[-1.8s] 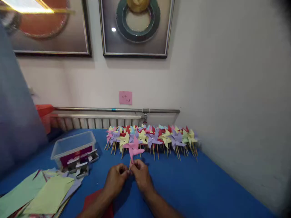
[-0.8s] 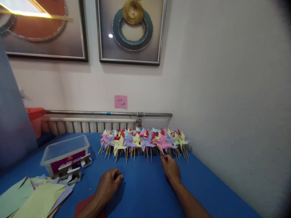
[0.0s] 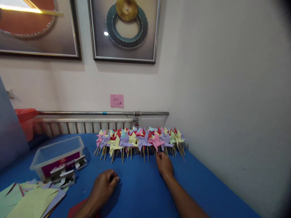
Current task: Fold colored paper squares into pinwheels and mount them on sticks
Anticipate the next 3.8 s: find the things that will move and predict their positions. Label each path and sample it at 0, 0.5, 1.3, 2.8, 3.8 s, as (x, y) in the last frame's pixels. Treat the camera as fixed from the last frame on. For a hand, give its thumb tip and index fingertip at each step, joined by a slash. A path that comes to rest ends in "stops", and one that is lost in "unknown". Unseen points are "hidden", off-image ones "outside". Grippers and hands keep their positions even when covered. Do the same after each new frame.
red pinwheel paper square: (82, 210) (82, 210) (82, 210) (107, 180) (111, 173)
left hand: (116, 176)/(116, 182) (116, 176)/(116, 181) (113, 173)/(114, 178) (99, 164)/(96, 171) (108, 168)/(109, 166)
right hand: (157, 154)/(156, 156) (157, 154)/(156, 156) (159, 153)/(157, 154) (113, 172)/(115, 173) (114, 168)/(113, 166)

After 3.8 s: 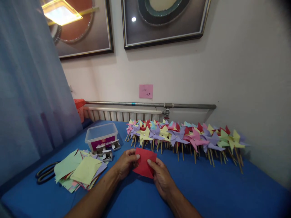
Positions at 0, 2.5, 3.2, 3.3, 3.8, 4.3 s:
left hand: (141, 157)/(141, 155) (144, 159)/(142, 158) (145, 160)/(139, 160) (145, 160)/(140, 160) (144, 157)/(136, 163) (146, 161)/(140, 161)

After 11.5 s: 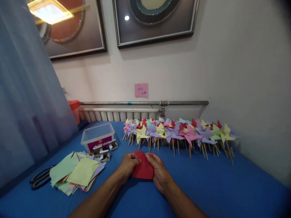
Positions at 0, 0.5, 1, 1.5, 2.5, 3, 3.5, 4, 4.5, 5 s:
red pinwheel paper square: (143, 165) (143, 167) (143, 167) (143, 167) (141, 162) (140, 160) (142, 163) (142, 163) (142, 164) (137, 158)
left hand: (143, 160)/(137, 161) (142, 163)/(138, 162) (143, 163)/(139, 163) (144, 162)/(139, 163) (140, 158)/(136, 159) (139, 156)/(135, 157) (142, 159)/(137, 160) (143, 160)/(138, 160) (145, 160)/(140, 162) (137, 154)/(134, 156)
right hand: (146, 154)/(146, 155) (144, 156)/(144, 156) (142, 160)/(145, 159) (143, 161)/(145, 158) (142, 158)/(145, 157) (143, 157)/(144, 156) (141, 157)/(144, 158) (141, 159)/(144, 157) (142, 159)/(146, 158) (143, 164)/(141, 151)

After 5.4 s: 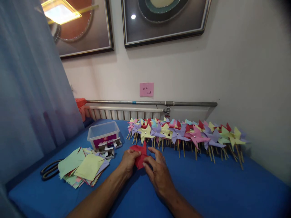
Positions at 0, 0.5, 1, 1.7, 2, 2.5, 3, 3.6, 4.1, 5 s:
red pinwheel paper square: (140, 156) (141, 155) (144, 154) (140, 153) (142, 153) (143, 154) (144, 154) (145, 154) (147, 159) (148, 157)
left hand: (142, 153)/(140, 155) (143, 152)/(140, 155) (146, 154)/(143, 158) (142, 151)/(139, 154) (145, 152)/(141, 156) (145, 154)/(142, 157) (145, 154)/(144, 156) (147, 154)/(143, 158) (149, 158)/(143, 162) (150, 158)/(144, 161)
right hand: (146, 163)/(142, 162) (146, 162)/(142, 163) (148, 158)/(149, 164) (148, 160)/(146, 161) (149, 157)/(149, 162) (149, 159)/(149, 164) (150, 159)/(150, 164) (148, 158)/(149, 163) (146, 156)/(146, 157) (147, 155)/(146, 156)

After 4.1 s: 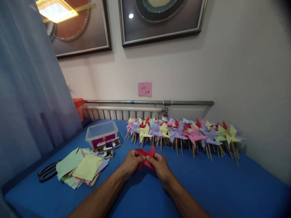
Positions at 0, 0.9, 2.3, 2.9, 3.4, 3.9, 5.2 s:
red pinwheel paper square: (145, 158) (147, 156) (152, 153) stops
left hand: (148, 157)/(142, 161) (148, 157)/(143, 160) (143, 157)/(142, 159) (120, 153)/(120, 156) (110, 151)/(111, 153) (111, 152)/(111, 155) (110, 152)/(111, 155)
right hand: (145, 155)/(145, 156) (146, 154)/(145, 156) (150, 151)/(153, 155) stops

